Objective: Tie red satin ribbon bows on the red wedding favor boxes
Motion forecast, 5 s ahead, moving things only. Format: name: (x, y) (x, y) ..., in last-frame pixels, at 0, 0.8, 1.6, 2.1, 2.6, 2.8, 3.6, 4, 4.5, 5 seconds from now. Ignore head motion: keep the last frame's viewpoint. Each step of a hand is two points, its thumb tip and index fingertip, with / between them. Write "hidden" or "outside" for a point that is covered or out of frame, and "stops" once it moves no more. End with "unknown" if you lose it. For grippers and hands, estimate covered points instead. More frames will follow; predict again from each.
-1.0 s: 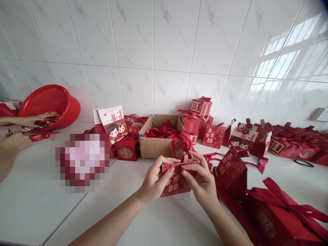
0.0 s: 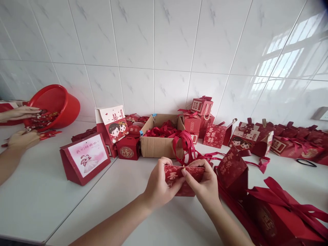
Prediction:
red floral favor box with gold characters: (182, 180) (183, 174) (182, 172) (182, 173) (180, 172) (181, 172) (181, 173) (181, 171) (183, 171) (180, 172)
short red satin ribbon with gold fastener: (175, 179) (164, 160) (169, 170) (170, 171) (168, 168) (167, 170) (166, 173) (168, 176) (169, 175) (169, 173)
left hand: (182, 177)/(171, 168) (158, 152)/(157, 148) (171, 172)/(176, 173) (172, 166)/(176, 171) (171, 162)/(175, 163) (174, 166)/(178, 169) (174, 173)/(174, 178) (175, 178)/(179, 174) (178, 182)/(180, 175) (172, 170)/(178, 173)
right hand: (184, 171)/(191, 170) (184, 176)/(190, 177) (182, 180)/(184, 180) (183, 179)/(185, 180) (181, 180)/(183, 181) (181, 181)/(183, 180) (181, 179)/(184, 181) (182, 179)/(183, 185) (183, 180)/(185, 184) (180, 178)/(187, 183)

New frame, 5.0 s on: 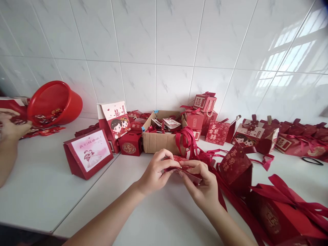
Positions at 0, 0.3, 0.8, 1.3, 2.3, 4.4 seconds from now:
red floral favor box with gold characters: (182, 167) (182, 167) (183, 167) (182, 167) (173, 167) (218, 139)
red favor box with pink wedding picture: (90, 154) (90, 154) (90, 154) (90, 154) (90, 154) (95, 143)
short red satin ribbon with gold fastener: (172, 169) (172, 166) (171, 167) (171, 167) (168, 147) (222, 123)
left hand: (175, 166)/(180, 168) (174, 164)/(179, 166) (175, 166)/(179, 166) (176, 167)/(180, 167) (165, 153)/(161, 143) (87, 134)/(79, 136)
right hand: (183, 174)/(190, 178) (183, 172)/(191, 177) (183, 172)/(190, 176) (185, 172)/(190, 172) (179, 172)/(182, 158) (198, 153)/(202, 151)

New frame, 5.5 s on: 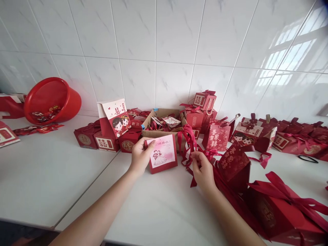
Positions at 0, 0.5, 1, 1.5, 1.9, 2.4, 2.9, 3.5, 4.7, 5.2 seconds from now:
short red satin ribbon with gold fastener: (194, 177) (190, 170) (183, 176) (176, 169) (175, 170) (175, 170) (175, 168) (177, 171) (177, 170) (178, 168)
left hand: (156, 141)/(154, 142) (162, 145)/(160, 146) (165, 156)/(169, 154) (179, 164)/(179, 172) (177, 162)/(179, 169) (178, 162)/(176, 171) (177, 164)/(173, 172) (180, 166)/(176, 174) (177, 166)/(178, 174) (177, 168)/(175, 174)
right hand: (194, 159)/(190, 156) (190, 171)/(185, 169) (186, 161)/(186, 159) (181, 169)/(178, 164) (180, 168)/(177, 165) (180, 167)/(179, 164) (180, 166)/(177, 164) (181, 166)/(180, 166) (180, 166)/(180, 168) (182, 166)/(180, 173)

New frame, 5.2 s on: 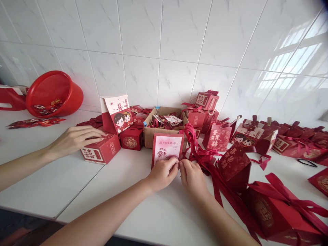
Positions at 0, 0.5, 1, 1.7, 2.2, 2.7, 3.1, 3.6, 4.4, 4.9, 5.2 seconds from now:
red favor box with pink wedding picture: (168, 151) (168, 151) (168, 151) (168, 151) (168, 153) (174, 160) (176, 163) (177, 165) (176, 170) (177, 172) (179, 173)
short red satin ribbon with gold fastener: (179, 165) (178, 168) (180, 164) (175, 168) (176, 170) (182, 167) (181, 168) (180, 169) (179, 172) (180, 173) (183, 173)
left hand: (178, 165)/(175, 172) (181, 164)/(177, 172) (180, 165)/(179, 168) (178, 157)/(176, 163) (157, 141)/(149, 130) (168, 149)/(166, 148) (173, 156)/(169, 158) (173, 156)/(171, 159) (172, 155)/(166, 160) (174, 158)/(167, 162) (179, 167)/(173, 163)
right hand: (183, 164)/(180, 170) (184, 163)/(181, 170) (182, 164)/(184, 174) (180, 165)/(177, 160) (180, 165)/(179, 165) (183, 163)/(182, 163) (184, 164)/(183, 165) (185, 163)/(183, 165) (185, 163)/(182, 163) (186, 163)/(184, 164) (186, 162)/(193, 155)

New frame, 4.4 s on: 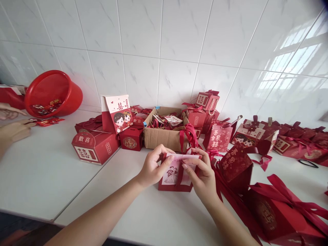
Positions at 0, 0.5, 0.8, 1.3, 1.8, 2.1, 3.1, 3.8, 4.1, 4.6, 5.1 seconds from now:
red favor box with pink wedding picture: (177, 172) (178, 173) (180, 175) (186, 172) (188, 173) (184, 174) (187, 172) stops
short red satin ribbon with gold fastener: (180, 174) (181, 174) (185, 174) (181, 166) (176, 154) (168, 153) (178, 171) (177, 166) (176, 170) (174, 172) (176, 174)
left hand: (173, 156)/(167, 161) (175, 159)/(168, 163) (180, 168)/(174, 164) (180, 168)/(175, 150) (172, 154)/(169, 154) (167, 152)/(160, 139) (179, 169)/(183, 165) (175, 161)/(177, 160) (174, 162)/(176, 164) (177, 163)/(180, 166) (178, 166)/(185, 167)
right hand: (186, 164)/(184, 164) (187, 165)/(185, 165) (187, 164)/(194, 156) (192, 160)/(202, 157) (193, 161)/(204, 159) (185, 176)/(195, 174) (186, 174)/(196, 177) (186, 173)/(197, 173) (186, 173)/(197, 173) (185, 173)/(194, 176) (186, 173)/(194, 176)

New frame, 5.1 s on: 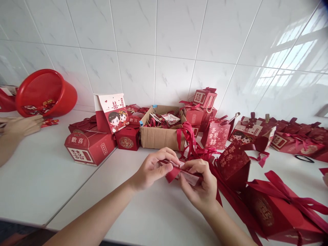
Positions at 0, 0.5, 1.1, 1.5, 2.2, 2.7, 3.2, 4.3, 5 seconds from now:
red favor box with pink wedding picture: (184, 172) (183, 172) (182, 172) (181, 170) (175, 158) (224, 141) (207, 142) stops
red and white cartoon couple favor box: (111, 114) (111, 114) (111, 114) (111, 114) (111, 114) (111, 114) (112, 114) (116, 117) (155, 133)
short red satin ribbon with gold fastener: (172, 174) (170, 177) (170, 178) (168, 177) (173, 144) (244, 138) hidden hidden hidden
red satin ribbon: hidden hidden hidden hidden hidden (194, 173) (194, 173) (193, 177) (189, 166)
left hand: (174, 165)/(181, 167) (172, 167)/(175, 174) (170, 162)/(175, 174) (169, 160)/(174, 175) (166, 151)/(164, 143) (141, 137)/(138, 129) (127, 134)/(119, 125) (125, 132)/(107, 125) (145, 145)/(130, 123)
right hand: (183, 173)/(191, 176) (181, 175)/(180, 166) (181, 175)/(177, 172) (180, 175)/(176, 173) (182, 163)/(186, 156) (209, 149)/(229, 145) unknown

